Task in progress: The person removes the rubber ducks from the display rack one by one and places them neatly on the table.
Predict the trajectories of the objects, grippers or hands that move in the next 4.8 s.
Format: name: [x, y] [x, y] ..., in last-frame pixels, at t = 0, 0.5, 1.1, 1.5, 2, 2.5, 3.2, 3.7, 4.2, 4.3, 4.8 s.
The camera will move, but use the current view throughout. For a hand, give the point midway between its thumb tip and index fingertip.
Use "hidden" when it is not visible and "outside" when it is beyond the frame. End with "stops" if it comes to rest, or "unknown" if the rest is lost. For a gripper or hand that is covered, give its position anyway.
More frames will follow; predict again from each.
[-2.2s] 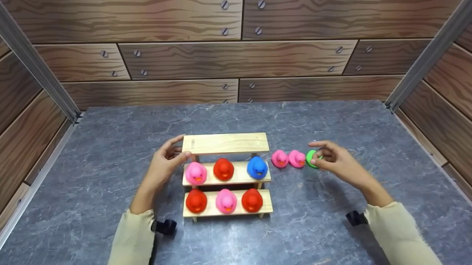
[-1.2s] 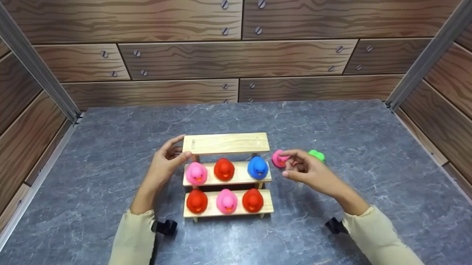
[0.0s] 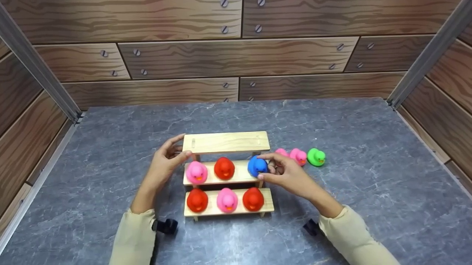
blue rubber duck: [257, 166] [258, 166] [279, 160] [281, 163] [285, 167] [286, 174] stops
right hand: [264, 170] [265, 171] [285, 165] [288, 170] [293, 173] [293, 179] [295, 179] [294, 180] [293, 178] [294, 177] [292, 172]

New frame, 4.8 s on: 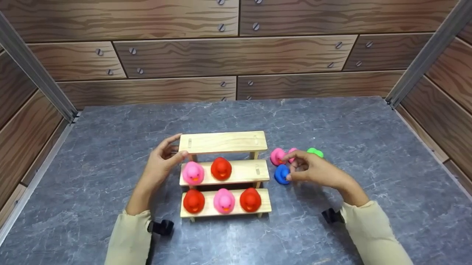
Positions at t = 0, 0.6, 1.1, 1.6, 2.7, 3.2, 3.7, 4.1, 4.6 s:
red rubber duck: [221, 169] [221, 169] [221, 169] [221, 169] [221, 169] [221, 169] [233, 168] [254, 169] [276, 167]
right hand: [290, 172] [278, 169] [262, 175] [248, 178] [228, 172] [227, 173] [241, 173] [261, 175] [284, 173]

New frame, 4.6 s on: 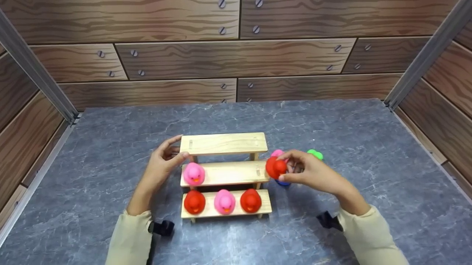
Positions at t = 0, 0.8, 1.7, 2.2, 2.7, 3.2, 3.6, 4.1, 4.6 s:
red rubber duck: [276, 168] [297, 173] [305, 177] stops
right hand: [284, 174] [305, 178] [313, 181] [311, 182] [310, 181] [311, 180] [312, 176] [303, 174] [289, 175]

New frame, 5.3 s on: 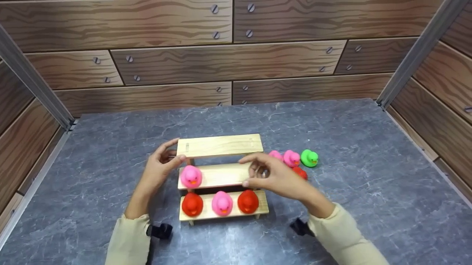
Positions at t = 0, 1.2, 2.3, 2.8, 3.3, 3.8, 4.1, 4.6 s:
pink rubber duck: [191, 177] [191, 177] [192, 178] [197, 177] [213, 173] [241, 169] [263, 169] [291, 168]
right hand: [247, 176] [206, 179] [197, 181] [202, 181] [220, 178] [248, 176] [270, 174] [296, 174]

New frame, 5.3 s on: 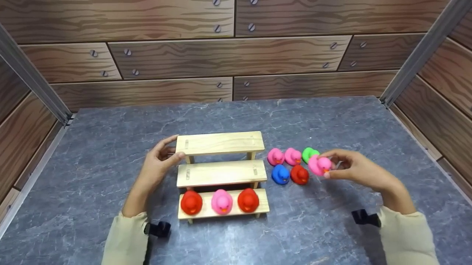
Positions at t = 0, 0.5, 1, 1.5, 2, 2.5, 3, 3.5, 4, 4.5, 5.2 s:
pink rubber duck: [320, 166] [327, 170] [326, 175] [322, 177] stops
right hand: [324, 171] [333, 175] [332, 179] [328, 180] [325, 179] [324, 180] [326, 178] [323, 176] [305, 182] [286, 189] [260, 202]

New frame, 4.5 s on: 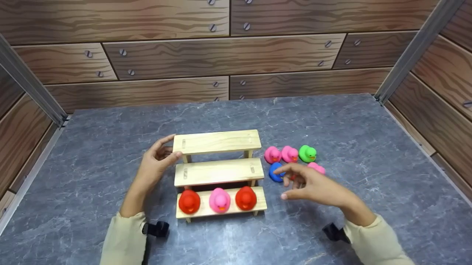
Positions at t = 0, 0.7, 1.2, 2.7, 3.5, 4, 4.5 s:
red rubber duck: [246, 198] [246, 198] [245, 198] [261, 196] [273, 191] [280, 192] [284, 192]
right hand: [283, 187] [257, 200] [251, 204] [268, 201] [281, 199] [289, 199] [293, 199]

